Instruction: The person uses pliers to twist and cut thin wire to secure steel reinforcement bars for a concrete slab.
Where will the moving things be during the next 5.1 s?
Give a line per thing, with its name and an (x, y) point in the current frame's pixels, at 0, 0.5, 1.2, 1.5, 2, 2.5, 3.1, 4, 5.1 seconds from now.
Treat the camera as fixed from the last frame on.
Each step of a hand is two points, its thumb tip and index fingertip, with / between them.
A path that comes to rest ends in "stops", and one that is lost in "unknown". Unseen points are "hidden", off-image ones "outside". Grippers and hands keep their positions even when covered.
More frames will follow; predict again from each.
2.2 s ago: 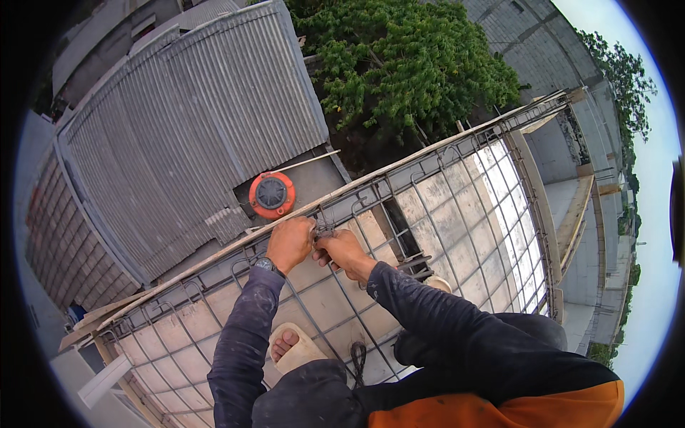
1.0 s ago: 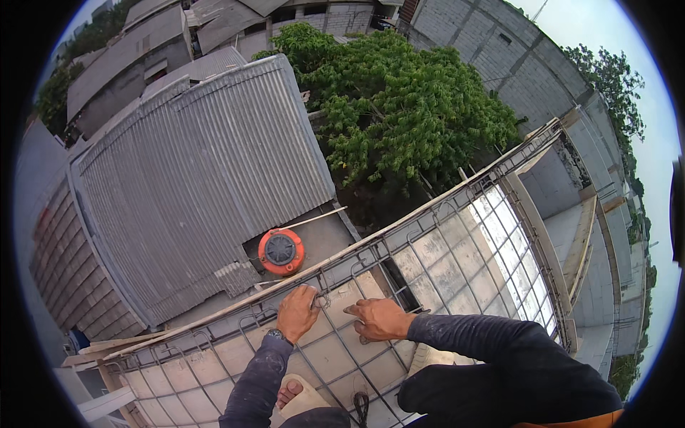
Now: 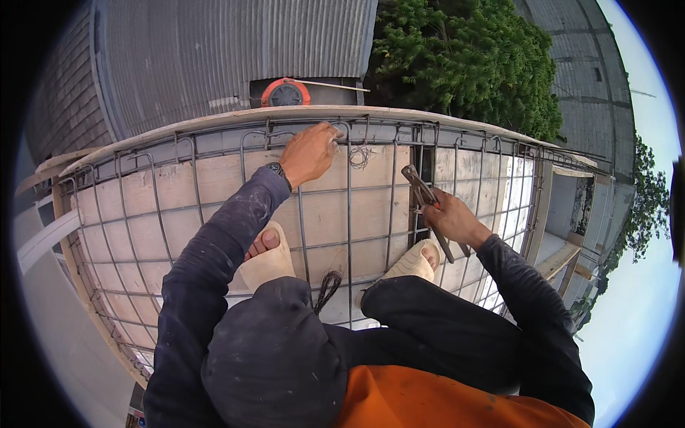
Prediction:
pliers with orange and black handles: (428, 203) (392, 138) (382, 128) (378, 137) (404, 154) (406, 127) (407, 158) (412, 132) (401, 132)
left hand: (331, 143)/(337, 134) (345, 140)/(349, 135) (349, 137)/(350, 136) (345, 140)/(347, 137) (386, 155)/(387, 135) (378, 143)/(380, 120) (399, 176)/(404, 135) (408, 147)/(397, 105) (351, 137)/(358, 130)
right hand: (426, 211)/(425, 201) (414, 152)/(399, 127) (397, 137)/(381, 120) (403, 144)/(404, 136) (399, 160)/(409, 153) (429, 123)/(415, 108) (405, 167)/(422, 164) (383, 125)/(412, 130) (428, 132)/(435, 122)

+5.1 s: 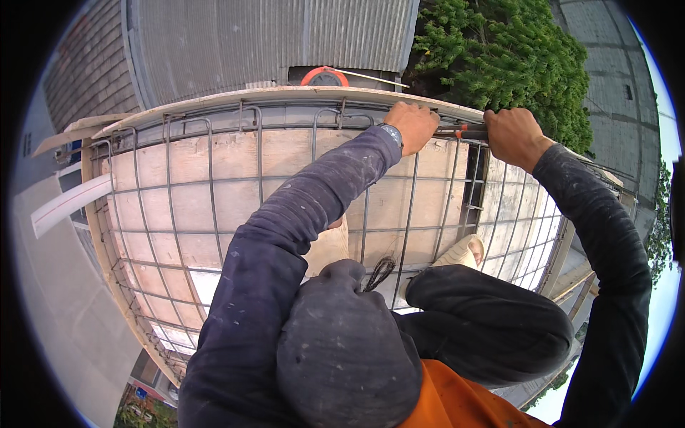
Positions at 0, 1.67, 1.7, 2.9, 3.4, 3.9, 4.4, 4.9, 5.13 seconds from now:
pliers with orange and black handles: (469, 132) (555, 295) (563, 303) (516, 309) (483, 300) (380, 319) (351, 414) (224, 415) (233, 333)
small coil of thin tie wire: hidden hidden hidden outside (136, 421) (102, 371) (102, 390) (103, 378) (100, 243)
left hand: (421, 129)/(427, 123) (398, 397)/(397, 380) (392, 404)/(393, 386) outside outside/(133, 420) (86, 368)/(95, 362) (84, 389)/(89, 375) (86, 377)/(94, 369) (89, 234)/(99, 229)
right hand: (493, 135)/(500, 127) (545, 322)/(540, 327) (553, 328)/(547, 334) (531, 377)/(548, 296) (503, 374)/(525, 284) (374, 411)/(442, 319) outside outside (229, 374)/(224, 369)

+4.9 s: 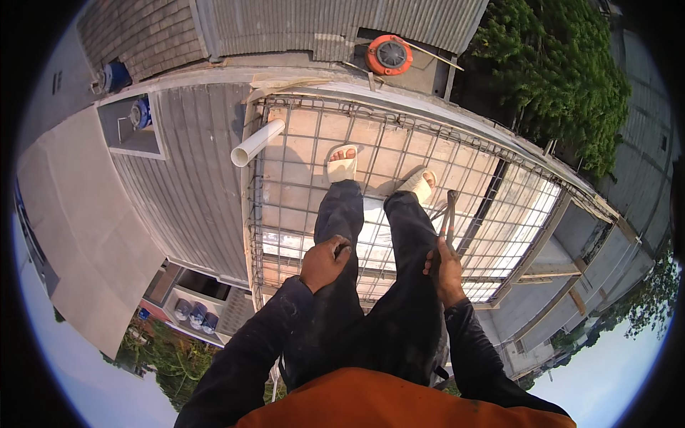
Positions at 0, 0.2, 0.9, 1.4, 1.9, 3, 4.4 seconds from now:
pliers with orange and black handles: (447, 227) (440, 212) (429, 200) (414, 146) (385, 122) (402, 152) (400, 154)
small coil of thin tie wire: (339, 249) (335, 176) (347, 113) (345, 111) (348, 110) (358, 117) (349, 111)
left hand: (347, 246)/(345, 242) (343, 172)/(341, 170) (353, 113)/(345, 115) (352, 114)/(344, 114) (355, 113)/(348, 114) (368, 116)/(364, 119) (357, 108)/(355, 107)
right hand: (442, 237)/(434, 246) (440, 221)/(427, 226) (432, 206)/(416, 211) (418, 160)/(425, 148) (391, 135)/(403, 122) (408, 161)/(412, 147) (388, 132)/(391, 126)

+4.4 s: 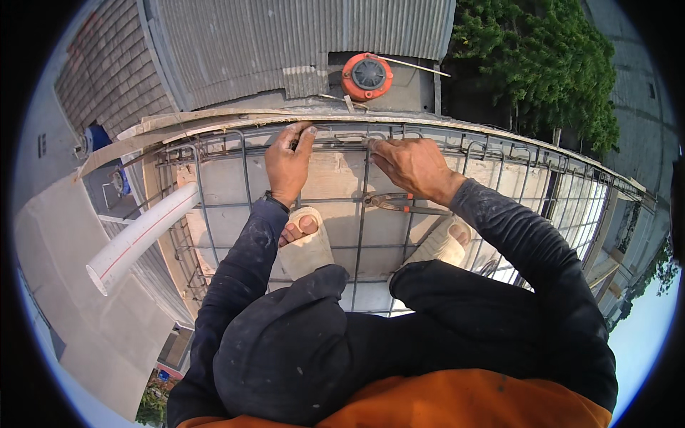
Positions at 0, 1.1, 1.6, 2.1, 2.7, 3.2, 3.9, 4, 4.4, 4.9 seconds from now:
small coil of thin tie wire: (296, 140) (358, 199) (352, 197) (341, 221) (323, 187) hidden hidden hidden hidden hidden
left hand: (310, 130)/(308, 129) (360, 187)/(367, 169) (353, 203)/(362, 190) (344, 219)/(351, 199) (333, 184)/(338, 187) (345, 168)/(344, 133) (341, 166)/(344, 132) (356, 158)/(353, 129) (202, 239)/(206, 223) (134, 317)/(134, 299)
right hand: (378, 165)/(381, 151) (367, 206)/(372, 193) (366, 184)/(371, 177) (341, 201)/(343, 197) (362, 171)/(370, 150) (350, 136)/(374, 137) (360, 130)/(374, 133) (376, 122)/(382, 124) (369, 113)/(385, 111) (369, 111)/(389, 112)

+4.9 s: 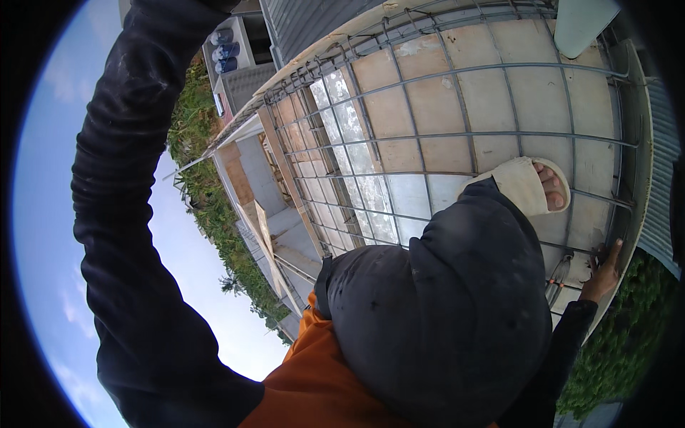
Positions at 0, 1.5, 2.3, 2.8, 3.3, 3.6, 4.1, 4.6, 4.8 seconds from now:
pliers with orange and black handles: (557, 282) (552, 278) (599, 291) (624, 304) (622, 299) (614, 293) (608, 278) (616, 241) (610, 229)
small coil of thin tie wire: hidden (574, 222) (578, 259) (584, 258) (586, 253) (585, 250) (579, 233) hidden hidden
left hand: outside (571, 238)/(566, 224) (597, 265)/(585, 269) (604, 258)/(593, 266) (606, 252)/(597, 262) (605, 249)/(598, 261) (603, 231)/(597, 240) (618, 292)/(627, 295) (613, 259)/(628, 266)
right hand: (617, 240)/(608, 245) (537, 282)/(554, 284) (588, 299)/(587, 294) (609, 330)/(621, 291) (600, 314)/(616, 292) (573, 291)/(615, 287) (595, 264)/(609, 271) (585, 218)/(614, 211) (593, 199)/(608, 189)

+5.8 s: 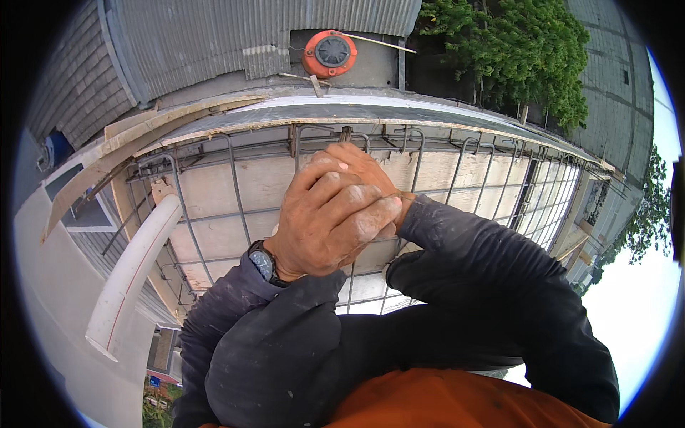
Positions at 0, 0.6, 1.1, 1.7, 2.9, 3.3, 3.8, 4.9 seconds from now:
pliers with orange and black handles: (346, 139) (407, 145) (404, 148) (349, 146) (322, 147) (323, 145) (367, 137) (398, 141)
small coil of thin tie wire: hidden (301, 153) (315, 138) hidden hidden hidden hidden (317, 136)
left hand: (385, 226)/(392, 199) (319, 147)/(316, 135) (331, 133)/(325, 129) (318, 180)/(323, 147) (278, 144)/(283, 137) (281, 144)/(281, 143) (411, 216)/(413, 192) (332, 133)/(325, 131)
right hand: (318, 225)/(305, 184) (426, 153)/(433, 124) (401, 160)/(416, 125) (294, 192)/(288, 179) (259, 178)/(261, 166) (262, 179)/(263, 167) (336, 218)/(328, 181) (435, 124)/(425, 94)

